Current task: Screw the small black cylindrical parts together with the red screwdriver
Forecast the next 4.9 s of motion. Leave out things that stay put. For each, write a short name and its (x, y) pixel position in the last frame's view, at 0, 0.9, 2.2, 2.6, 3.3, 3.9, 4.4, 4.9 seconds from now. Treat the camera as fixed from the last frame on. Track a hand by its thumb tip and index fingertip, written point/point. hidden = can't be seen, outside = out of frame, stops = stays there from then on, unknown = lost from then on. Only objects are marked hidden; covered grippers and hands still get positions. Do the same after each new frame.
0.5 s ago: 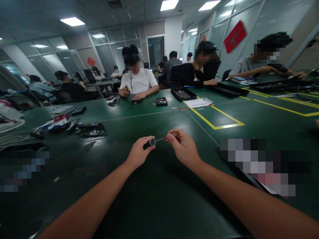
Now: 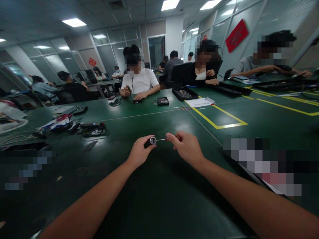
right hand: (167, 134)/(172, 144) (166, 141)/(163, 141) (170, 135)/(167, 137) (173, 130)/(172, 132) (174, 129)/(172, 132) (170, 136)/(165, 137) (172, 135)/(167, 131) (172, 133)/(169, 132)

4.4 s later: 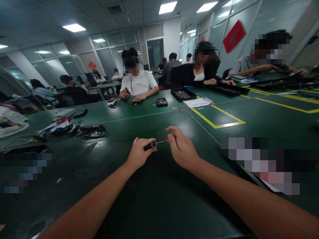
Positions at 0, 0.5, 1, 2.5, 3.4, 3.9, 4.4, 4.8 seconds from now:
right hand: (169, 135)/(165, 132) (170, 133)/(167, 132) (175, 127)/(173, 133) (169, 135)/(165, 133) (173, 129)/(171, 132) (171, 131)/(168, 138) (170, 136)/(165, 136) (169, 137)/(164, 132)

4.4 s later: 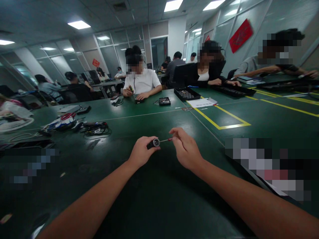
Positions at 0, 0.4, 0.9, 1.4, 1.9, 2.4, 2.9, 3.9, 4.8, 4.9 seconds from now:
red screwdriver: (171, 139) (170, 140) (170, 139) (175, 136) (170, 137) (169, 138) (169, 138) (170, 137) (174, 130) (174, 130)
black cylindrical part: (154, 143) (154, 144) (153, 143) (153, 144) (153, 143) (152, 143) (154, 144) (154, 144) (150, 137) (151, 138)
small metal insert: (157, 142) (156, 144) (156, 142) (156, 142) (156, 142) (155, 142) (156, 143) (157, 143) (167, 148) (167, 148)
left hand: (158, 148)/(159, 140) (159, 148)/(159, 140) (158, 148)/(158, 139) (158, 147)/(158, 138) (158, 147)/(158, 138) (157, 147)/(157, 138) (159, 148)/(159, 139) (159, 149)/(159, 140) (154, 140)/(154, 131) (156, 141)/(156, 133)
right hand: (174, 136)/(168, 135) (172, 136)/(168, 131) (173, 136)/(170, 133) (179, 126)/(177, 132) (172, 132)/(170, 135) (172, 135)/(168, 134) (172, 133)/(171, 132) (173, 132)/(171, 135) (177, 129)/(175, 128) (177, 129)/(175, 128)

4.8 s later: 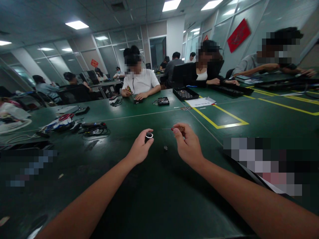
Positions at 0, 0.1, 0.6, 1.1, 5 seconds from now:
black cylindrical part: (149, 137) (149, 138) (161, 146) hidden hidden
left hand: (153, 139)/(153, 131) (155, 141)/(154, 133) (164, 150)/(165, 144) (150, 138)/(151, 136) (47, 166)/(49, 154)
right hand: (175, 129)/(173, 127) (175, 129)/(173, 127) (174, 130)/(172, 128) (173, 131)/(171, 129) (170, 133)/(168, 132)

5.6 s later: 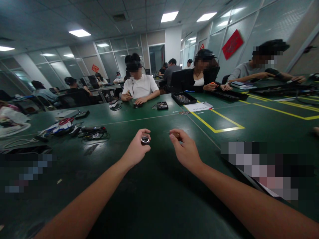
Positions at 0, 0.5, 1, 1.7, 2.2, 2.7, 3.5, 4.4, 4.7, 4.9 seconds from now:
red screwdriver: (170, 135) (168, 140) (168, 140) (169, 139) (169, 139) (169, 142) (168, 141) (168, 139) (174, 139) (172, 139)
black cylindrical part: (145, 140) (153, 145) (153, 145) (154, 146) (154, 146) (153, 145) (151, 143) (153, 144) (155, 147) (154, 146)
left hand: (148, 148)/(151, 134) (155, 148)/(158, 140) (156, 148)/(158, 140) (157, 150)/(159, 141) (158, 150)/(159, 141) (156, 149)/(158, 140) (155, 148)/(156, 138) (156, 148)/(157, 139) (158, 150)/(160, 142) (159, 150)/(159, 141)
right hand: (171, 136)/(169, 133) (170, 136)/(167, 137) (169, 137)/(167, 137) (171, 133)/(170, 139) (171, 133)/(170, 138) (169, 134)/(176, 150) (167, 142)/(166, 140) (171, 135)/(171, 136) (179, 129)/(177, 135) (175, 131)/(173, 136)

